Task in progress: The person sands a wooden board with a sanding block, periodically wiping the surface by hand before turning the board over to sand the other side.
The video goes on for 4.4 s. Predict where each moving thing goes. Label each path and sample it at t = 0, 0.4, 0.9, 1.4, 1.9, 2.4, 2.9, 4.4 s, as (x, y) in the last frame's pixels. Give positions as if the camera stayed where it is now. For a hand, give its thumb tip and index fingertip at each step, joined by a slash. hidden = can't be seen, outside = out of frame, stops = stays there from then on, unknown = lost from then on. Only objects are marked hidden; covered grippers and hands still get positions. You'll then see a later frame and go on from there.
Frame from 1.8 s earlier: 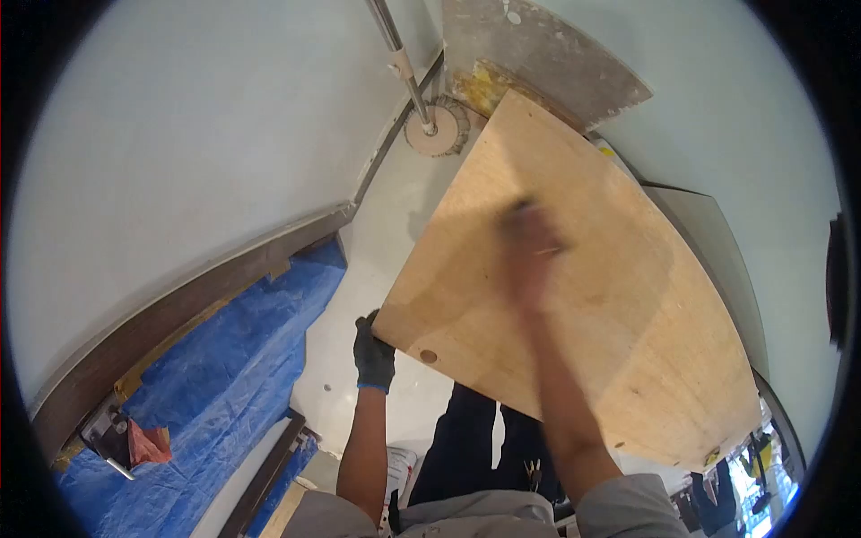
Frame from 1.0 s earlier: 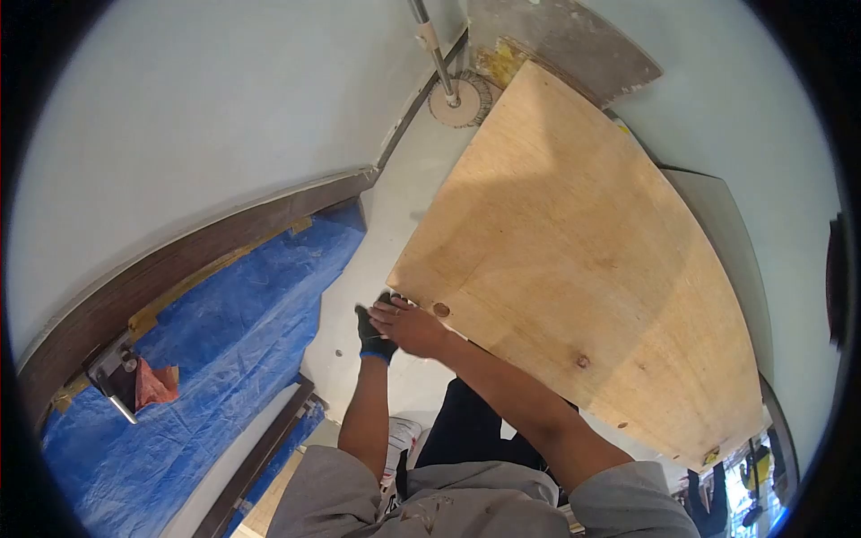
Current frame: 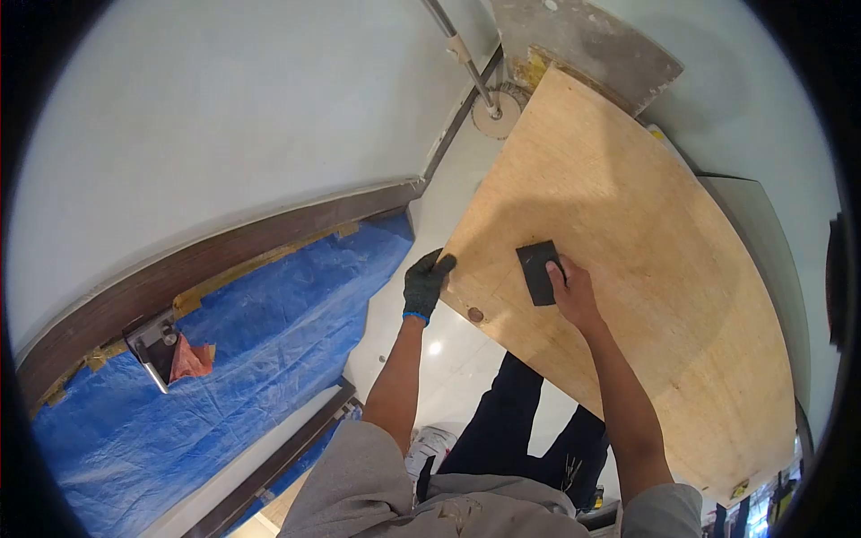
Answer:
black sanding block: (541, 272) (533, 245) (482, 224) (482, 224) (482, 224) (482, 224) (482, 224) (743, 387)
left hand: (451, 260)/(447, 257) (421, 287)/(440, 281) (475, 300)/(491, 304) (477, 301)/(488, 308) (477, 300)/(490, 302) (478, 300)/(492, 305) (480, 301)/(493, 305) (732, 377)/(728, 364)
right hand: (549, 266)/(549, 262) (526, 261)/(531, 230) (446, 260)/(454, 249) (447, 263)/(454, 249) (444, 263)/(457, 248) (443, 259)/(455, 247) (475, 225)/(457, 189) (747, 385)/(748, 368)

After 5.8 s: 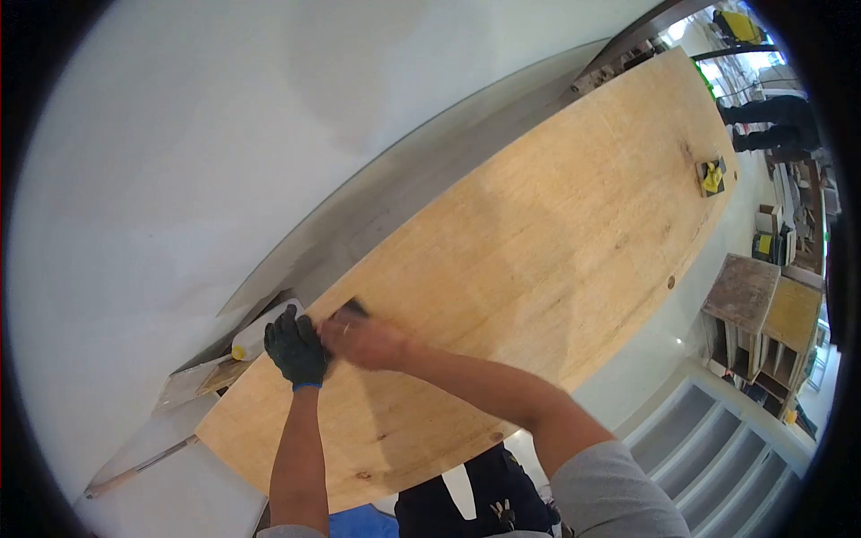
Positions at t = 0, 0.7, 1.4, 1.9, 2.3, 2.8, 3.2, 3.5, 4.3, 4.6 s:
black sanding block: (347, 323) (421, 238) (529, 183) (432, 309) (558, 225) (622, 202) (396, 313) (458, 261) (441, 259) (454, 236)
left hand: (302, 318)/(293, 309) (302, 318)/(291, 308) (300, 318)/(291, 309) (300, 317)/(292, 309) (301, 318)/(292, 309) (303, 318)/(293, 309) (303, 317)/(294, 308) (302, 317)/(293, 308) (255, 341)/(249, 334) (253, 347)/(256, 348)
right hand: (351, 324)/(332, 305) (437, 238)/(419, 223) (530, 199)/(512, 175) (437, 330)/(415, 315) (542, 240)/(547, 214) (617, 211)/(618, 190) (416, 323)/(388, 306) (471, 272)/(447, 239) (451, 261)/(443, 239) (464, 231)/(469, 218)

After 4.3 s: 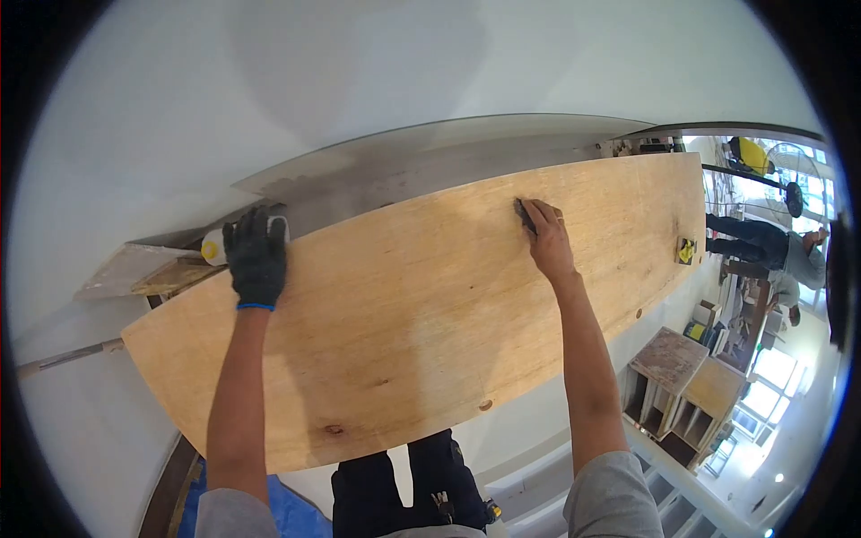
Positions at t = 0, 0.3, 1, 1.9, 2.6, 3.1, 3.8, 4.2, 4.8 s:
black sanding block: (531, 215) (547, 203) (315, 263) (565, 228) (398, 271) (463, 278) (431, 334) (619, 257) (640, 258)
left hand: (284, 225)/(276, 216) (275, 233)/(270, 238) (277, 236)/(272, 239) (274, 235)/(271, 236) (269, 236)/(265, 234) (267, 233)/(263, 234) (391, 209)/(387, 186) (486, 188)/(478, 165) (479, 187)/(470, 166)
right hand: (527, 222)/(528, 203) (545, 204)/(547, 197) (320, 267)/(308, 237) (558, 237)/(561, 222) (397, 289)/(396, 261) (457, 296)/(460, 269) (438, 344)/(428, 328) (602, 266)/(609, 251) (633, 264)/(636, 255)

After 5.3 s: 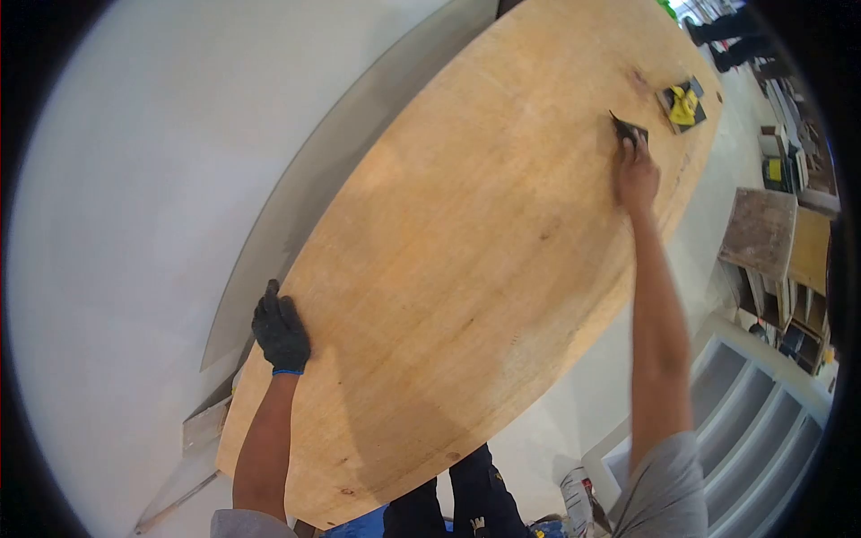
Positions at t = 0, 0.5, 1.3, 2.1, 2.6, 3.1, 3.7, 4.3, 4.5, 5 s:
black sanding block: (628, 133) (599, 126) (408, 280) (476, 95) (459, 278) (396, 390) (337, 356) stops
left hand: (283, 298)/(272, 281) (282, 299)/(273, 282) (286, 299)/(274, 282) (287, 300)/(276, 284) (284, 298)/(273, 280) (347, 369)/(347, 341) (324, 341)/(332, 336) stops
right hand: (618, 140)/(617, 133) (572, 155)/(569, 132) (434, 303)/(402, 278) (496, 110)/(474, 94) (474, 292)/(446, 280) (399, 397)/(405, 379) (441, 284)/(471, 242) (471, 185)/(505, 150) (467, 182)/(509, 151) (467, 241)/(512, 205)

